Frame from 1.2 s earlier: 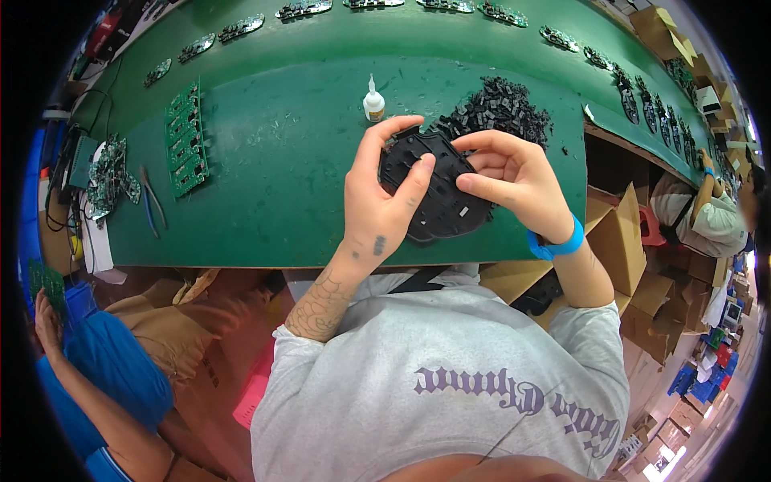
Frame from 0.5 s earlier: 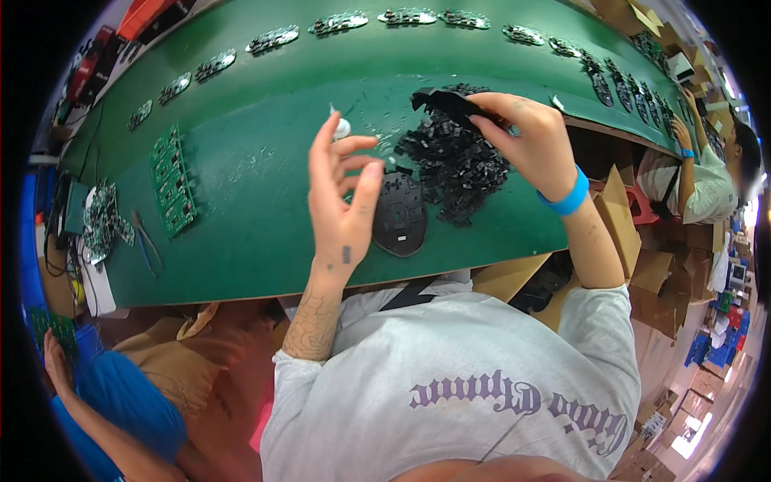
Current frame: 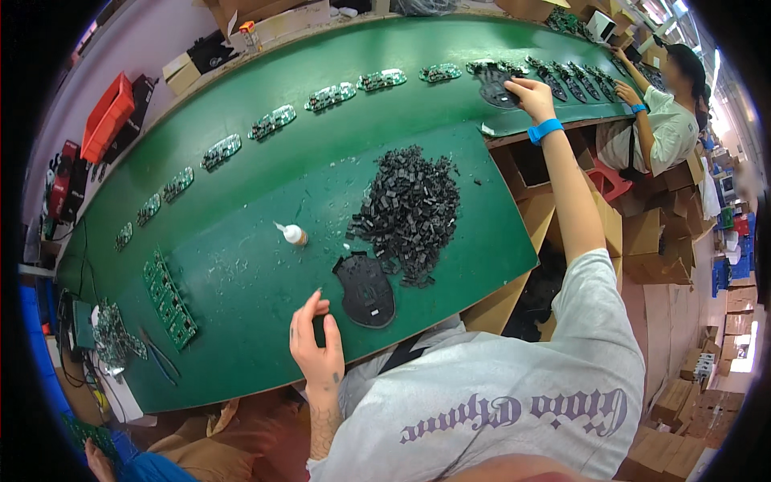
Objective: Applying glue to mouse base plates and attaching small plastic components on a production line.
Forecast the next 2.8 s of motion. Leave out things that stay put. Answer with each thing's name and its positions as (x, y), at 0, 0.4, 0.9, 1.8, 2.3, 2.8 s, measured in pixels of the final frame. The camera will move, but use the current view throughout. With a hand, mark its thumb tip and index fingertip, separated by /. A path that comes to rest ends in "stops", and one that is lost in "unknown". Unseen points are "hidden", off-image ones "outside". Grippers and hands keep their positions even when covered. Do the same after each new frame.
black mouse base plate: (364, 289) (364, 289) (364, 289) (331, 316) (358, 289) (406, 203)
left hand: (324, 316)/(316, 293) (316, 312)/(310, 291) (345, 291)/(324, 261) (315, 300)/(284, 284) (350, 279)/(324, 257) (350, 284)/(319, 250)
right hand: (503, 84)/(508, 81) (506, 88)/(512, 88) (507, 82)/(506, 83) (396, 165)/(397, 164) (383, 277)/(378, 264) (424, 186)/(422, 179)

